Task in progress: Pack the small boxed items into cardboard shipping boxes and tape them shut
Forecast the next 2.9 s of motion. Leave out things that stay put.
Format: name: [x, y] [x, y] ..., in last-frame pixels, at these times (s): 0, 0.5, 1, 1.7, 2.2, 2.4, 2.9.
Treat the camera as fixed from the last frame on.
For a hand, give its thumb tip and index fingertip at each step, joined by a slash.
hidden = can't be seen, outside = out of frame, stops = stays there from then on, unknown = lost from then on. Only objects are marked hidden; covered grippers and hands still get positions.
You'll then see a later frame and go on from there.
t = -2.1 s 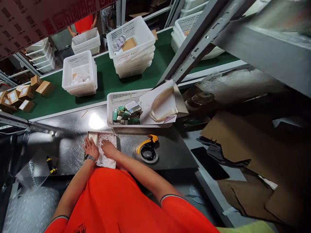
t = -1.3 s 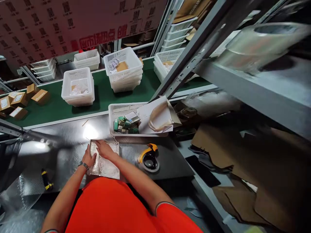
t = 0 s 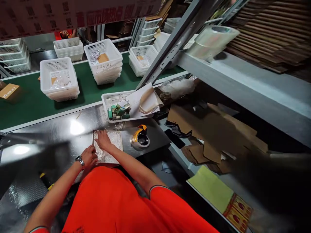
left hand: [97, 159]/[97, 160] [96, 160]/[100, 151] [95, 163]/[102, 150] stops
right hand: [96, 139]/[96, 132] [106, 162]/[104, 160] [113, 132]/[112, 129] [113, 148]/[110, 146] [106, 151]/[104, 144] [112, 152]/[109, 148] [113, 156]/[105, 148]

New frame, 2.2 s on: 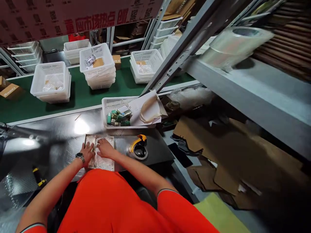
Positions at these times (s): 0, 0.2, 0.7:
right hand: [99, 155]/[98, 148] [105, 157]/[103, 152] [105, 162]/[99, 152]

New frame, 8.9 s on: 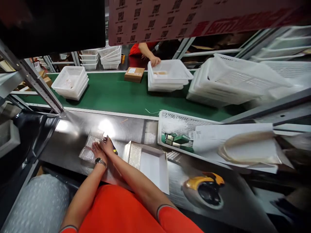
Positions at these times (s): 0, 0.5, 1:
left hand: [103, 151]/[101, 143] [95, 145]/[89, 139] [97, 147]/[95, 138]

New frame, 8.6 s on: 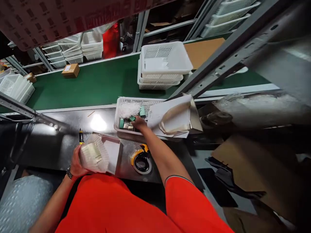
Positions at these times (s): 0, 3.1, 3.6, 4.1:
clear bubble wrap sheet: [94, 154] [70, 153] [67, 155] [64, 155]
left hand: [94, 166]/[81, 146] [68, 158]/[65, 145] [69, 158]/[62, 147] [72, 156]/[70, 142]

